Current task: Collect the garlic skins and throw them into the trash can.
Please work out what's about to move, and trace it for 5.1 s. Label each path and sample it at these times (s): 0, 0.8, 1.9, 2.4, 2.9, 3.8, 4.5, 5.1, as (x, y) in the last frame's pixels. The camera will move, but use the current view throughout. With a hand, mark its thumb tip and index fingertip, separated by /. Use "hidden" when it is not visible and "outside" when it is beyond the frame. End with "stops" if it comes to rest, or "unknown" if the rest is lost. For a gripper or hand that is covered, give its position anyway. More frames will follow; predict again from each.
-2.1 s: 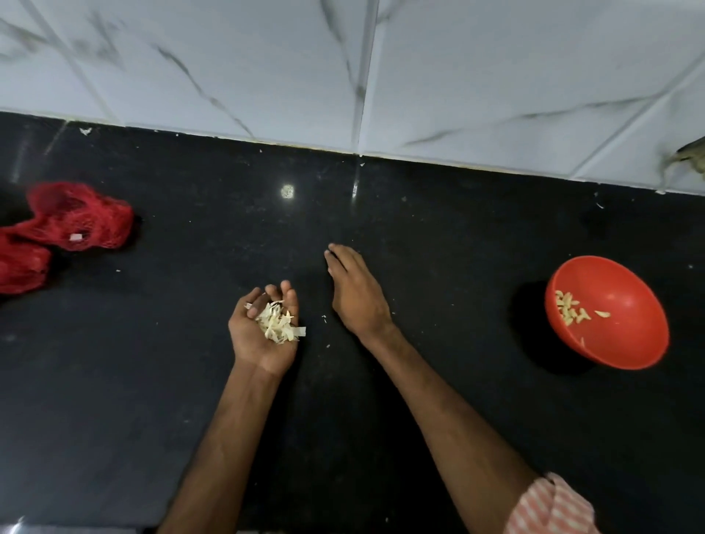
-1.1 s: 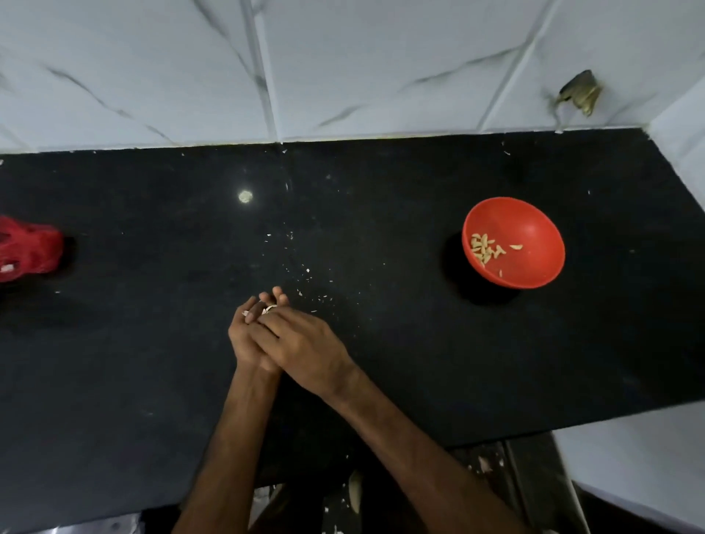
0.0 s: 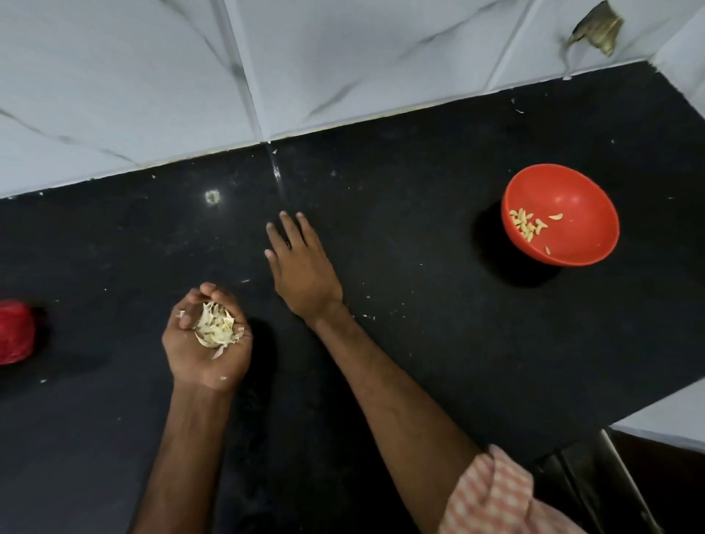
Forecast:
bunch of white garlic skins: (217, 327) (279, 337) (205, 363) (213, 375) (261, 377) (214, 379) (209, 356) (204, 391)
left hand: (199, 293)/(183, 312) (266, 298)/(258, 324) (186, 319)/(170, 352) (188, 328)/(174, 369) (240, 333)/(232, 364) (194, 334)/(180, 361) (186, 311)/(174, 346) (181, 342)/(164, 381)
right hand: (274, 256)/(275, 226) (314, 330)/(303, 325) (273, 343)/(330, 277) (326, 349)/(316, 323) (300, 350)/(281, 349) (287, 334)/(348, 279) (257, 320)/(276, 269) (358, 284)/(350, 269)

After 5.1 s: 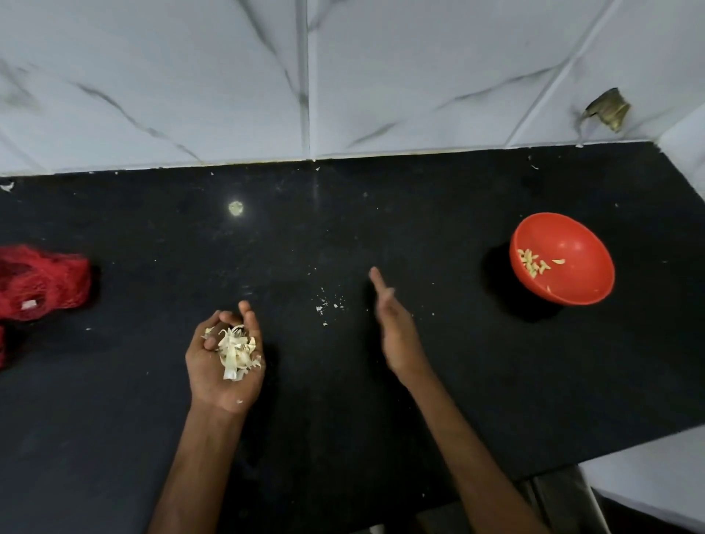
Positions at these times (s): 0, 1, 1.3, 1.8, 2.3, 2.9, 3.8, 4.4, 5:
bunch of white garlic skins: (237, 351) (247, 374) (240, 379) (238, 375) (245, 375) (275, 380) (221, 370) (238, 385) (270, 394)
left hand: (224, 308)/(209, 334) (233, 329)/(218, 364) (225, 335)/(211, 372) (222, 330)/(210, 367) (231, 331)/(219, 367) (267, 332)/(271, 344) (206, 325)/(191, 354) (226, 339)/(211, 371) (266, 344)/(260, 360)
right hand: (379, 285)/(371, 275) (352, 325)/(345, 318) (351, 333)/(351, 331) (336, 280)/(329, 281) (339, 352)/(323, 342) (283, 379)/(266, 366) (285, 275)/(314, 241) (344, 353)/(327, 347) (280, 382)/(261, 364)

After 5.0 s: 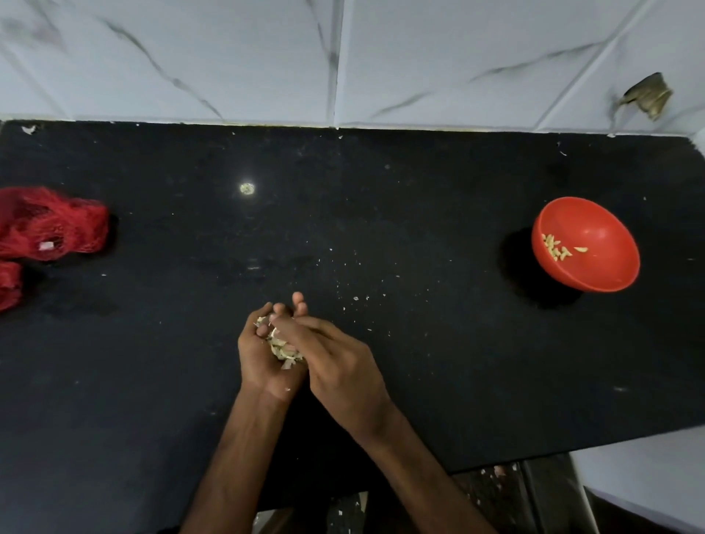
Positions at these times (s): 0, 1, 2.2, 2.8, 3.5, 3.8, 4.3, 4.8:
bunch of white garlic skins: (284, 348) (224, 342) (254, 348) (225, 314) (223, 306) (226, 314) (205, 346) (191, 411)
left hand: (283, 300)/(276, 314) (210, 297)/(193, 322) (239, 301)/(226, 330) (211, 270)/(198, 288) (208, 261)/(193, 283) (210, 270)/(196, 297) (189, 299)/(173, 331) (167, 358)/(148, 404)
right hand: (296, 336)/(278, 315) (358, 344)/(341, 326) (338, 281)/(392, 235) (311, 290)/(365, 220) (333, 235)/(386, 190) (352, 244)/(398, 198) (254, 312)/(278, 265) (267, 315)/(271, 316)

